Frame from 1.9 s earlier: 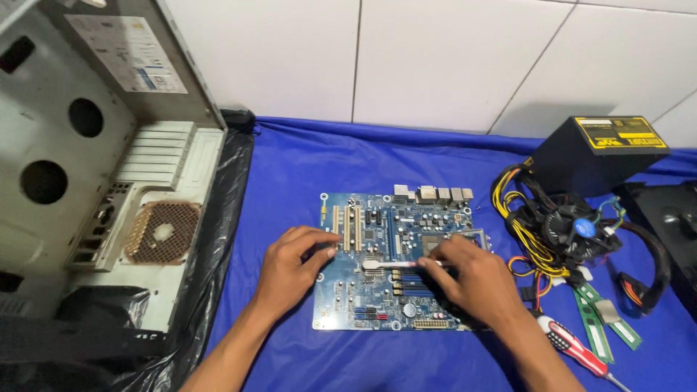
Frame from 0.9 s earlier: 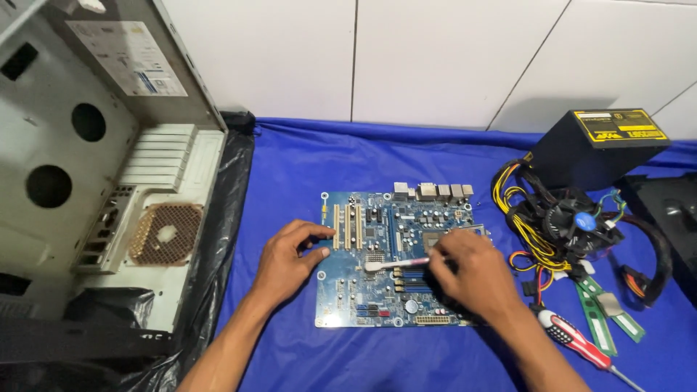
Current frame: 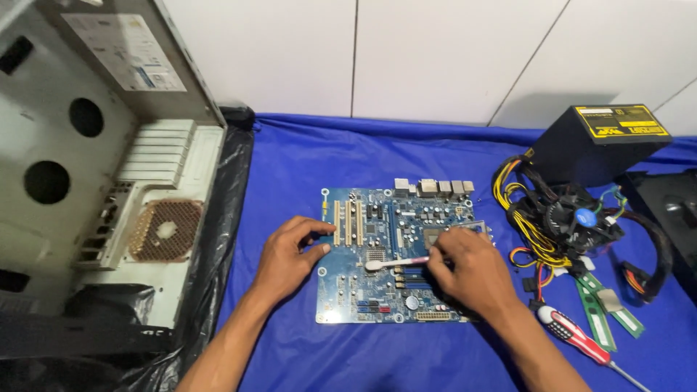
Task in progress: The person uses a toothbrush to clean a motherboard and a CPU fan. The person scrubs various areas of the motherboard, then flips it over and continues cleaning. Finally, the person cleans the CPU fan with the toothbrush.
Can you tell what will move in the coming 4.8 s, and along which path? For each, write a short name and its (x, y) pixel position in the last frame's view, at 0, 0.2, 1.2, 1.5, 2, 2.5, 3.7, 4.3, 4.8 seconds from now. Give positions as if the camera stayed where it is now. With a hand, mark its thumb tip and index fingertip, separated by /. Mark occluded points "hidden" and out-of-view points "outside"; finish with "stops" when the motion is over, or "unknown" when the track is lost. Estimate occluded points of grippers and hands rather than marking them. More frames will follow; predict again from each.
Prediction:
white and pink toothbrush: (414, 260) (423, 256) (438, 266) (459, 253) (432, 302) (481, 319) (522, 259) (500, 250) (464, 221)
blue motherboard: (400, 255) (400, 255) (400, 255) (400, 255) (400, 255) (400, 255) (405, 257) (404, 243) (399, 241)
left hand: (329, 247)/(334, 227) (330, 247)/(334, 227) (328, 248)/(334, 227) (328, 247)/(333, 227) (332, 249)/(337, 229) (330, 250)/(337, 231) (326, 247)/(323, 218) (331, 244)/(326, 207) (354, 257)/(353, 219)
right hand: (431, 250)/(441, 258) (444, 245)/(453, 250) (455, 238)/(469, 249) (477, 233)/(491, 243) (437, 336)/(438, 302) (488, 351)/(488, 321) (511, 282)/(518, 267) (478, 275)/(487, 278) (479, 227)/(468, 218)

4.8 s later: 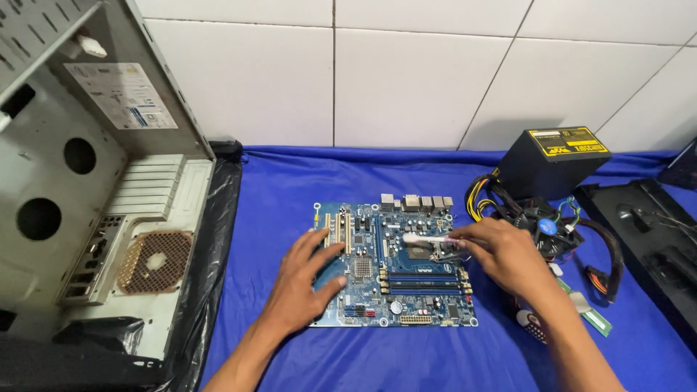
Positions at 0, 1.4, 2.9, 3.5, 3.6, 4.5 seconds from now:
white and pink toothbrush: (446, 240) (447, 253) (446, 235) (456, 233) (453, 237) (401, 256)
right hand: (461, 244)/(451, 237) (462, 256)/(458, 252) (462, 243)/(454, 234) (469, 241)/(470, 232) (469, 244)/(466, 238) (416, 260)/(412, 254)

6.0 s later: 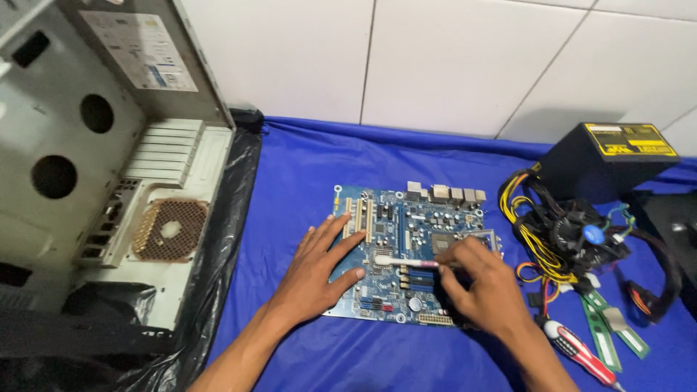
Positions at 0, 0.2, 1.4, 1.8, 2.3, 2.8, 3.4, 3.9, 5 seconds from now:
white and pink toothbrush: (423, 264) (438, 256) (404, 292) (392, 289) (397, 270) (406, 274) (423, 256) (426, 263) (429, 252)
left hand: (362, 270)/(364, 231) (345, 251)/(338, 213) (332, 250)/(328, 227) stops
right hand: (442, 269)/(438, 264) (459, 261)/(457, 254) (426, 289)/(424, 288) (411, 288)/(403, 286) (419, 274)/(412, 269) (427, 277)/(418, 272) (444, 263)/(438, 260) (445, 268)/(443, 264) (449, 258)/(448, 257)

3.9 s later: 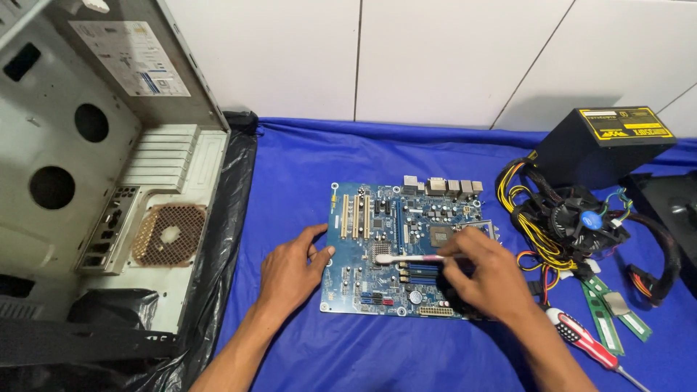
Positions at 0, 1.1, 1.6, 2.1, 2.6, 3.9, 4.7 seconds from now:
left hand: (330, 251)/(326, 230) (329, 251)/(325, 230) (329, 252)/(325, 229) (329, 250)/(325, 230) (329, 251)/(325, 230) (328, 248)/(323, 235) (327, 250)/(321, 253)

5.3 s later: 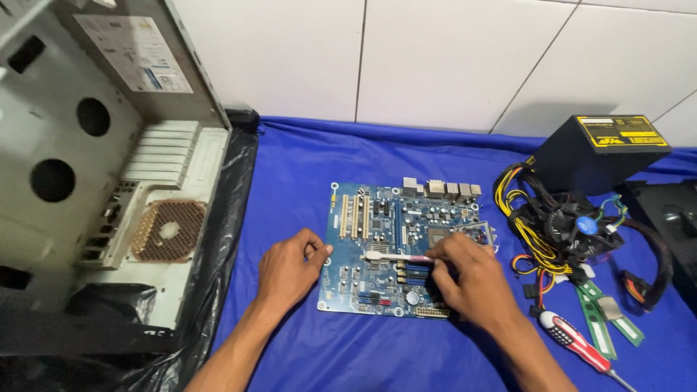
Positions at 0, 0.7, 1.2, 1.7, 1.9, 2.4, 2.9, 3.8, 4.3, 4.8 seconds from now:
white and pink toothbrush: (414, 258) (434, 255) (429, 261) (430, 251) (426, 254) (424, 248) (433, 255) (426, 258) stops
right hand: (438, 264)/(430, 259) (456, 256)/(452, 255) (453, 259)/(448, 261) (452, 257)/(447, 254) (452, 259)/(445, 257) (448, 256)/(440, 254) (456, 259)/(452, 257) (448, 261)/(444, 258) stops

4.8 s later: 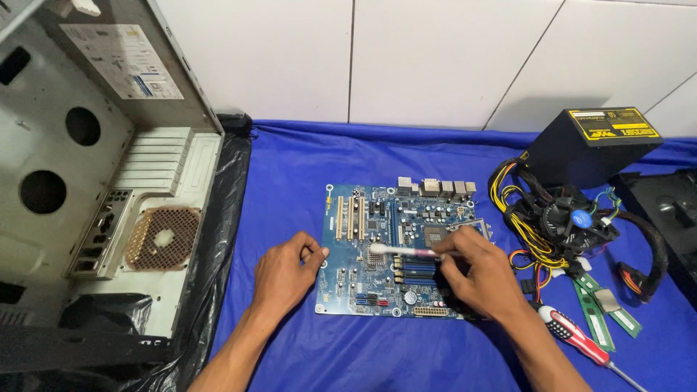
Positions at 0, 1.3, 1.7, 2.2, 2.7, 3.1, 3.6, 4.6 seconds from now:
white and pink toothbrush: (419, 253) (416, 252) (414, 257) (415, 251) (415, 249) (414, 258) (365, 267) (301, 223)
left hand: (324, 253)/(317, 255) (323, 253)/(318, 255) (323, 253)/(318, 255) (323, 254)/(318, 256) (324, 253)/(318, 256) (323, 253)/(317, 255) (371, 280)/(376, 279) (293, 227)/(301, 221)
right hand: (444, 258)/(436, 255) (443, 255)/(435, 254) (439, 258)/(433, 257) (439, 255)/(432, 254) (438, 253)/(430, 252) (439, 259)/(434, 258) (377, 307)/(381, 287) (420, 256)/(426, 219)

